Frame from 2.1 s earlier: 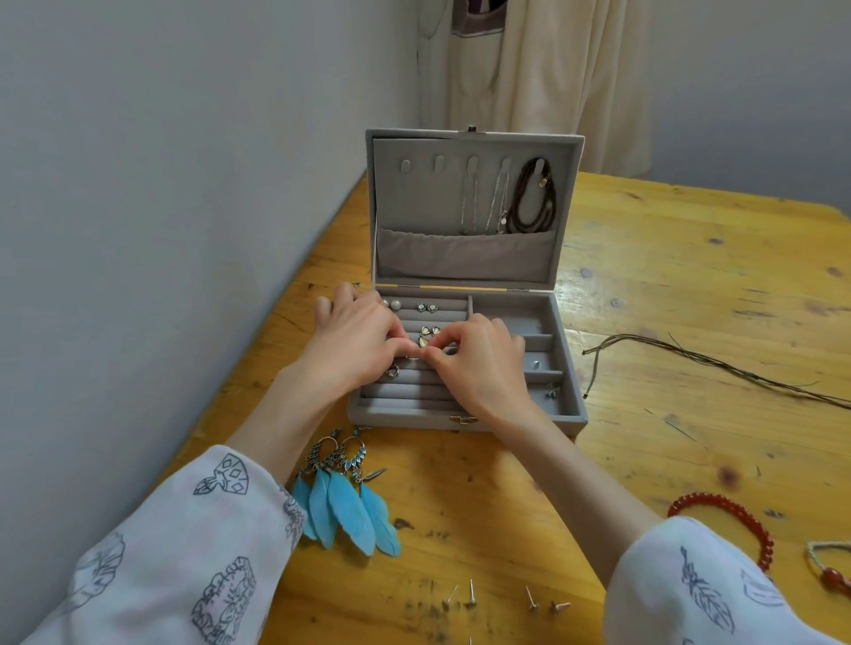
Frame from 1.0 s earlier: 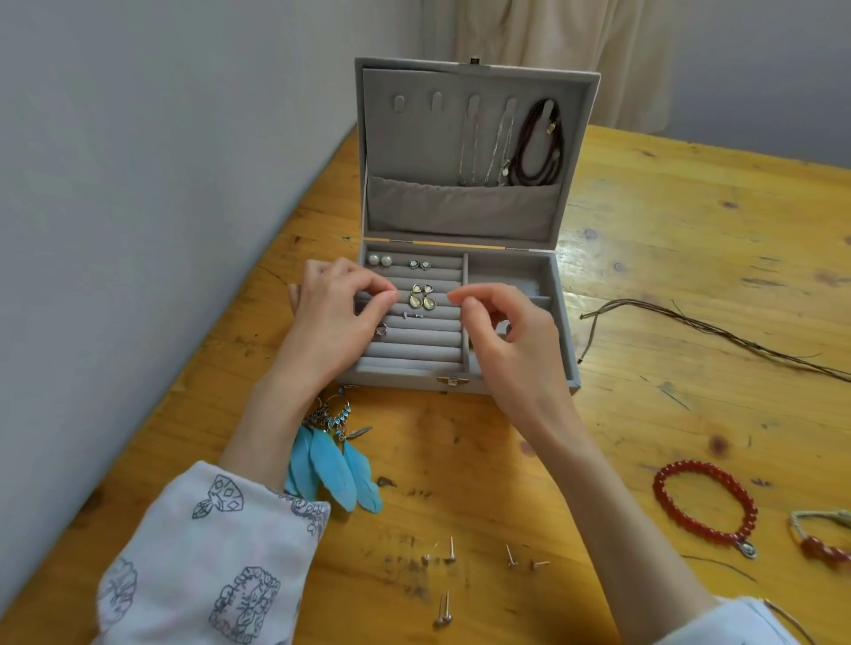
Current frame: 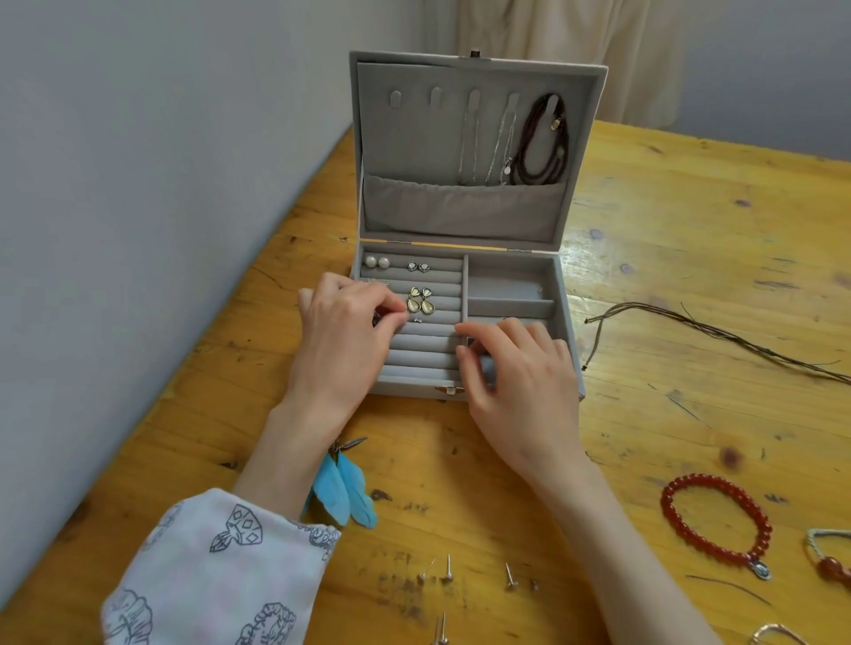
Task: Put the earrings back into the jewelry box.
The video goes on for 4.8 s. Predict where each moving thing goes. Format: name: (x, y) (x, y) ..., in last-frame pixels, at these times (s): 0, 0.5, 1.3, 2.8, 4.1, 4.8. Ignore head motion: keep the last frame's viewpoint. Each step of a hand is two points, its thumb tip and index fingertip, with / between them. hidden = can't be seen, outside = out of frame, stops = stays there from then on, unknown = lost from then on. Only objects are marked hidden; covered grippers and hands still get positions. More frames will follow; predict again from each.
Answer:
small stud earring: (424, 573) (424, 573) (424, 573) (435, 570) (430, 307) (435, 310)
small stud earring: (448, 571) (448, 571) (448, 571) (459, 487) (448, 320) (451, 321)
left hand: (404, 313)/(405, 308) (407, 314)/(408, 310) (387, 307)/(403, 290) (444, 567)/(448, 566) (429, 301)/(439, 290) (436, 315)/(455, 300)
right hand: (463, 342)/(458, 332) (463, 344)/(459, 333) (463, 342)/(455, 329) (457, 484)/(452, 486) (447, 311)/(445, 313) (465, 299)/(464, 299)

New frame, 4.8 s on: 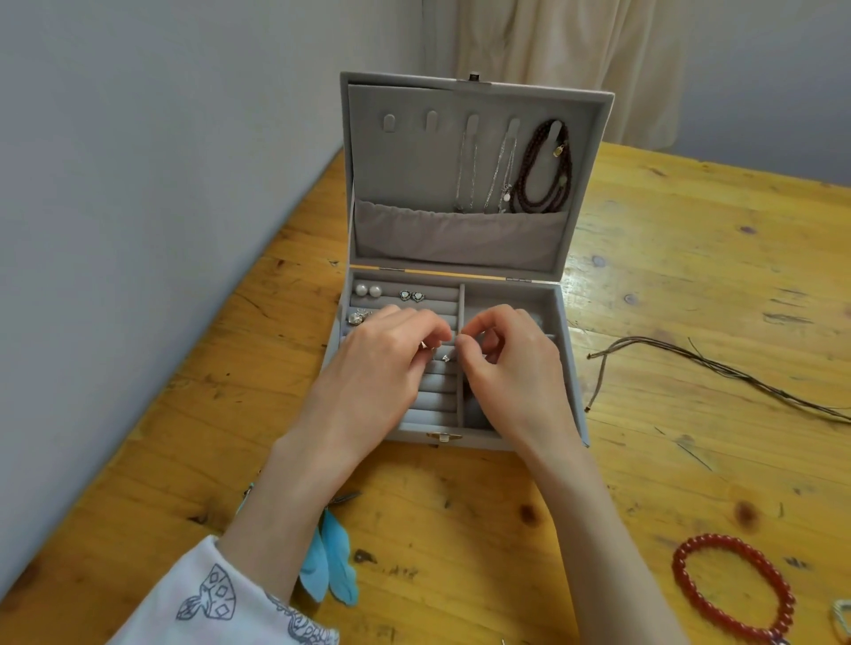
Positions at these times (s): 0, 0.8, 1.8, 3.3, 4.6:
small stud earring: outside outside outside (399, 367) (390, 387)
small stud earring: outside outside outside (411, 366) (399, 386)
left hand: (429, 350)/(450, 335) (426, 345)/(443, 331) outside/(530, 642) (404, 357)/(400, 351) (356, 463)/(385, 433)
right hand: (461, 333)/(460, 333) (489, 312)/(464, 317) outside (405, 358)/(404, 363) (451, 445)/(430, 436)

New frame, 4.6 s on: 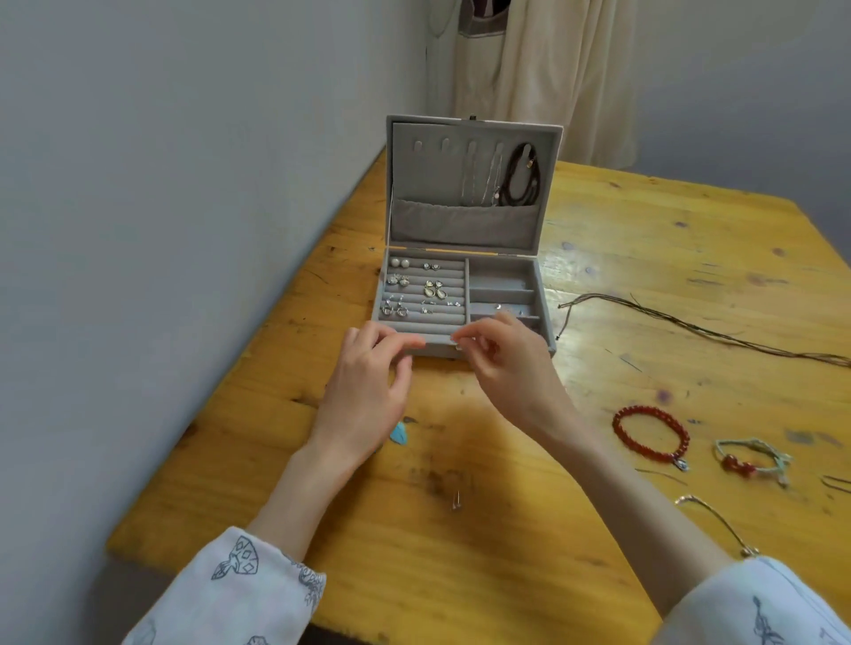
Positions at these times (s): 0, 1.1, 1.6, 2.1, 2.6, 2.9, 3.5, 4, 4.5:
small stud earring: (455, 501) (462, 508) (454, 446) (434, 297) (447, 302) (449, 304) (454, 312) stops
small stud earring: (460, 500) (484, 467) (493, 394) (451, 301) (454, 301) (458, 303) hidden hidden (460, 310)
left hand: (404, 354)/(421, 337) (472, 513)/(461, 495) (460, 446)/(456, 443) (435, 293)/(435, 295) (445, 295)/(442, 294) (446, 299)/(446, 296) (453, 310)/(448, 303) (461, 307)/(452, 313) (451, 300)/(452, 306)
right hand: (464, 338)/(451, 336) (485, 471)/(479, 467) (494, 392)/(487, 390) (453, 292)/(451, 299) (453, 301)/(453, 304) (467, 292)/(459, 298) (483, 282)/(466, 284) stops

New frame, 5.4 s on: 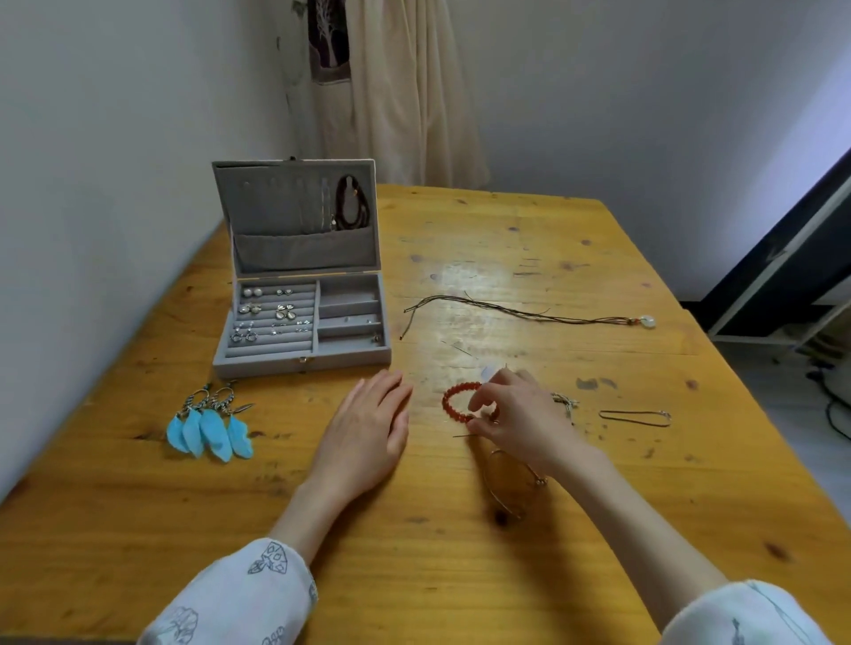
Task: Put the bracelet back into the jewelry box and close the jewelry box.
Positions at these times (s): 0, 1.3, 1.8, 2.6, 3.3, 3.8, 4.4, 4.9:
red bead bracelet: (468, 402) (354, 279) (353, 291) stops
thin silver bracelet: (513, 485) (513, 485) (513, 484) (511, 482) (450, 408) (388, 387) (364, 366) (359, 296)
pale cord bracelet with red beads: (565, 406) (565, 406) (565, 406) (565, 406) (565, 406) (531, 407) (447, 361) (418, 316)
left hand: (408, 408)/(412, 370) (334, 273)/(336, 264) (334, 275)/(331, 267) (444, 402)/(453, 389) (437, 401)/(440, 399) (384, 352)/(392, 382) (351, 336)/(376, 336) (358, 288)/(369, 285)
right hand: (463, 415)/(466, 401) (375, 272)/(372, 268) (369, 279)/(364, 277) (501, 459)/(512, 451) (468, 381)/(464, 395) (506, 396)/(505, 389) (459, 343)/(452, 351) (432, 304)/(424, 308)

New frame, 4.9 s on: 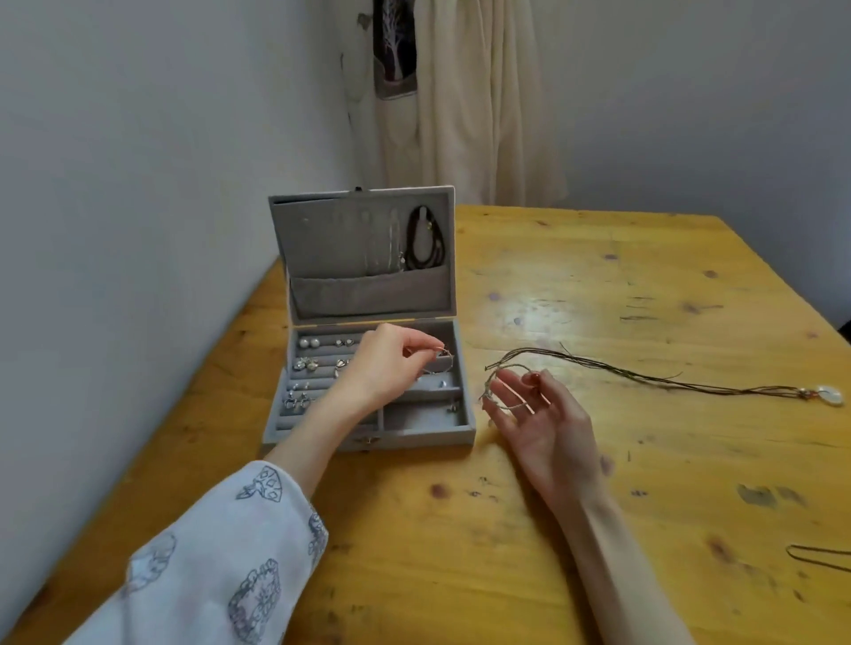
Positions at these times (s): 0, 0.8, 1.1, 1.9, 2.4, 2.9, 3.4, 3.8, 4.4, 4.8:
gray jewelry box: (370, 321) (370, 321) (370, 321) (370, 321) (370, 321) (373, 323) (365, 304) stops
thin silver bracelet: (436, 362) (439, 381) (417, 366) stops
pale cord bracelet with red beads: (511, 387) (498, 388) (487, 394) (423, 409) (431, 413) (429, 388) stops
blue feather earring: (225, 522) (225, 522) (225, 522) (225, 522) (225, 522) (225, 522) (225, 522) (225, 522) (302, 565) (357, 595)
blue feather earring: (265, 543) (265, 543) (265, 543) (265, 543) (265, 543) (265, 543) (265, 543) (319, 568) (413, 612) (394, 607)
left hand: (432, 345)/(445, 339) (410, 383)/(443, 365) (379, 372)/(417, 349) (392, 437)/(405, 414) (394, 451)/(404, 425) (405, 443)/(400, 401) (401, 402)/(389, 350) (333, 483)/(319, 427) (412, 571)/(414, 516) (399, 509)/(407, 488)
right hand: (528, 370)/(521, 379) (514, 370)/(501, 372) (499, 371)/(489, 374) (422, 392)/(422, 388) (439, 427)/(415, 414) (457, 429)/(438, 413) (445, 401)/(432, 379) (510, 537)/(499, 487) (461, 529)/(451, 490) (438, 517)/(429, 508)

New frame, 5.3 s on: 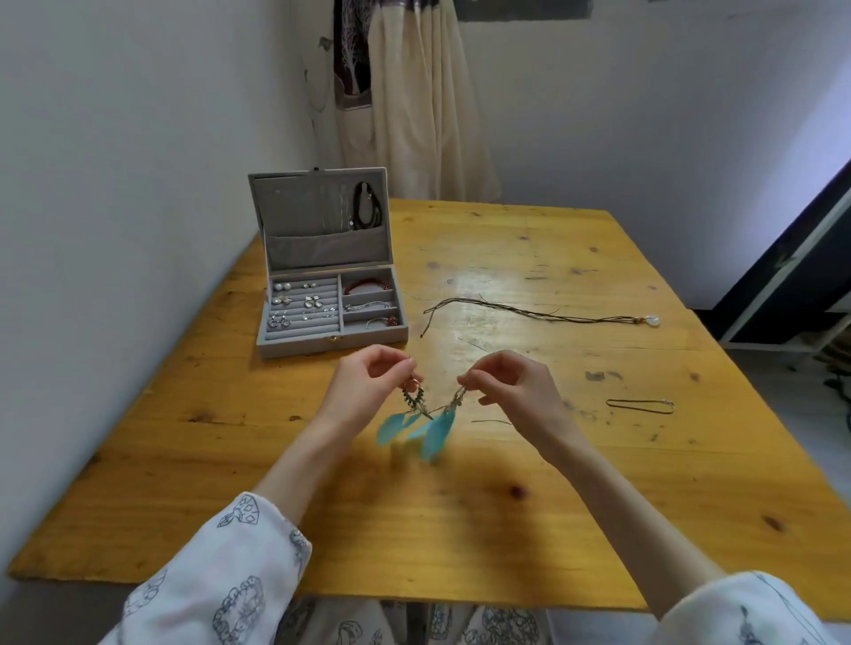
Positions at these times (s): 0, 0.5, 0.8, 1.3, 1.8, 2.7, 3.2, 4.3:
blue feather earring: (402, 415) (590, 429) (684, 476) (714, 455) (707, 402) (701, 387) stops
blue feather earring: (440, 424) (699, 458) (736, 516) (731, 446) (727, 406) (726, 398) stops
U-shaped metal hairpin: (641, 406) (641, 406) (641, 406) (641, 406) (641, 406) (641, 406) (641, 409) (776, 485)
left hand: (413, 361)/(413, 360) (598, 361)/(596, 367) (677, 412)/(669, 423) (713, 399)/(707, 405) (694, 359)/(685, 367) (664, 354)/(670, 346) (625, 410)/(626, 400) (739, 455)/(753, 438)
right hand: (467, 375)/(467, 376) (684, 378)/(686, 387) (712, 429)/(719, 438) (707, 383)/(707, 388) (700, 352)/(696, 356) (721, 350)/(707, 344) (657, 417)/(644, 406) (803, 513)/(809, 529)

